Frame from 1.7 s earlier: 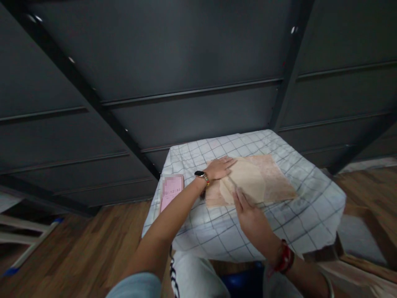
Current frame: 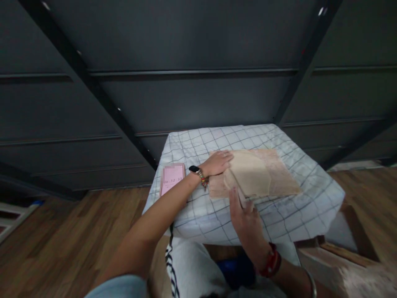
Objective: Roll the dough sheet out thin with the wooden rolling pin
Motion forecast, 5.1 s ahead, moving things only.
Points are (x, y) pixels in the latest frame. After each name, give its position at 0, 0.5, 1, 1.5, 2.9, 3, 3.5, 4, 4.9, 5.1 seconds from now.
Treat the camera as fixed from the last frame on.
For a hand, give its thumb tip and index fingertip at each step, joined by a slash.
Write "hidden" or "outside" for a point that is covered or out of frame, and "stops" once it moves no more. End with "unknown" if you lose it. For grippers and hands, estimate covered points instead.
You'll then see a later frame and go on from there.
wooden rolling pin: (234, 184) (235, 184) (228, 186) (228, 186) (233, 187) (233, 186) (236, 180) (236, 186) (228, 198) (240, 175)
left hand: (229, 164)/(234, 158) (228, 162)/(233, 157) (223, 164)/(227, 156) (224, 165)/(228, 157) (228, 171)/(229, 158) (228, 169)/(227, 157) (228, 169)/(228, 159) (229, 172)/(229, 161) (217, 177)/(218, 167) (221, 168)/(221, 162)
right hand: (241, 211)/(229, 190) (246, 206)/(232, 191) (237, 218)/(222, 199) (243, 218)/(227, 195) (254, 206)/(248, 192) (254, 204)/(249, 190) (260, 203)/(253, 188) (259, 208)/(253, 191) (247, 224)/(233, 212) (263, 184)/(253, 174)

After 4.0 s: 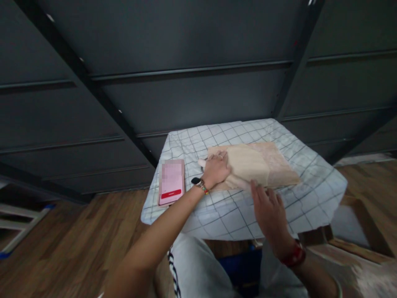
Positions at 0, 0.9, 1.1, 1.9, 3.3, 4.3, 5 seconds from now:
wooden rolling pin: (234, 179) (226, 190) (237, 168) (236, 166) (228, 170) stops
left hand: (227, 165)/(227, 155) (215, 170)/(216, 162) (218, 161)/(219, 157) (226, 149)/(230, 145) (222, 150)/(226, 147) (217, 152)/(221, 147) (222, 151)/(224, 146)
right hand: (258, 199)/(251, 183) (246, 215)/(231, 203) (259, 174)/(250, 165) (244, 172)/(246, 172) (240, 185)/(240, 178) (233, 195)/(225, 182) (237, 194)/(229, 183)

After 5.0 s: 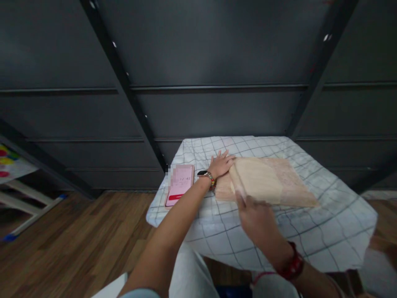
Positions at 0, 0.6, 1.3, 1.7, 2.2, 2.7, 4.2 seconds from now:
wooden rolling pin: (236, 180) (238, 184) (231, 183) (235, 181) (266, 181) (258, 175) (258, 172)
left hand: (233, 161)/(235, 157) (237, 162)/(239, 157) (227, 161)/(231, 159) (229, 156)/(232, 158) (251, 166)/(249, 167) (251, 166)/(250, 156) (250, 165)/(247, 160)
right hand: (246, 207)/(238, 194) (248, 207)/(240, 198) (239, 208)/(234, 204) (245, 199)/(239, 188) (289, 193)/(282, 182) (273, 168)/(267, 163) (267, 161)/(262, 151)

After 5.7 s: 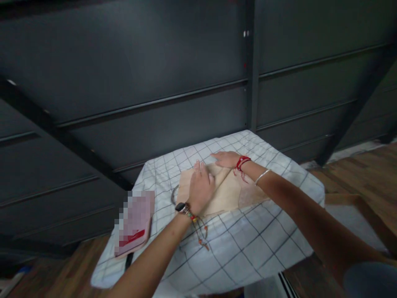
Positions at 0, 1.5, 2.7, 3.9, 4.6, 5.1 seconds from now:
wooden rolling pin: (218, 180) (226, 191) (227, 185) (230, 182) (241, 192) (231, 188)
left hand: (211, 176)/(206, 166) (216, 184)/(215, 170) (223, 191)/(218, 172) (234, 192)/(228, 179) (277, 211)/(272, 187) (216, 188)/(211, 176)
right hand: (216, 163)/(210, 156) (234, 168)/(224, 165) (225, 169)/(214, 159) (218, 169)/(211, 157) (246, 166)/(238, 164) (238, 167)/(240, 168)

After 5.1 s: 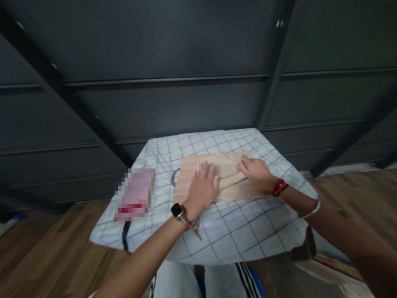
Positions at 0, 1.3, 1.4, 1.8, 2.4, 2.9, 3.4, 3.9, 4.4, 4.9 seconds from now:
wooden rolling pin: (230, 180) (228, 191) (229, 188) (229, 183) (229, 188) (229, 190) (231, 184) stops
left hand: (217, 178)/(213, 165) (219, 178)/(220, 164) (219, 178)/(220, 165) (218, 175)/(219, 165) (218, 177)/(217, 164) (217, 186)/(217, 173) (211, 176)/(212, 173) stops
right hand: (241, 162)/(241, 163) (238, 181)/(231, 170) (238, 180)/(231, 170) (237, 176)/(231, 165) (232, 174)/(227, 162) (232, 193)/(230, 183) (227, 203)/(226, 204) (231, 203)/(230, 202) (245, 203)/(240, 202) (237, 210)/(229, 205)

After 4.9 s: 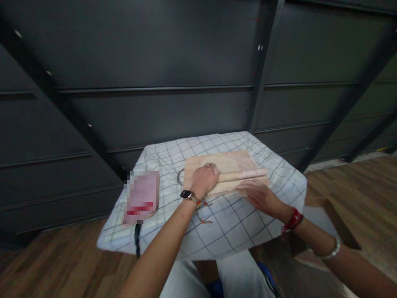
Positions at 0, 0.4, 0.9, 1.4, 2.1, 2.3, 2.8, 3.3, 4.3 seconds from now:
wooden rolling pin: (233, 175) (234, 176) (232, 176) (230, 181) (227, 174) (224, 173) (225, 180) (222, 171) (223, 170)
left hand: (216, 169)/(215, 172) (216, 169)/(214, 172) (216, 170)/(215, 172) (216, 178)/(213, 177) (216, 167)/(216, 165) (216, 169)/(216, 160) (216, 168)/(216, 159) (214, 167)/(212, 160) (214, 162)/(210, 158)
right hand: (245, 197)/(237, 194) (241, 200)/(231, 200) (239, 169)/(233, 168) (224, 174)/(225, 180) (226, 176)/(222, 172) (224, 168)/(219, 164) (226, 168)/(220, 164) (226, 167)/(220, 162) (226, 163)/(219, 157)

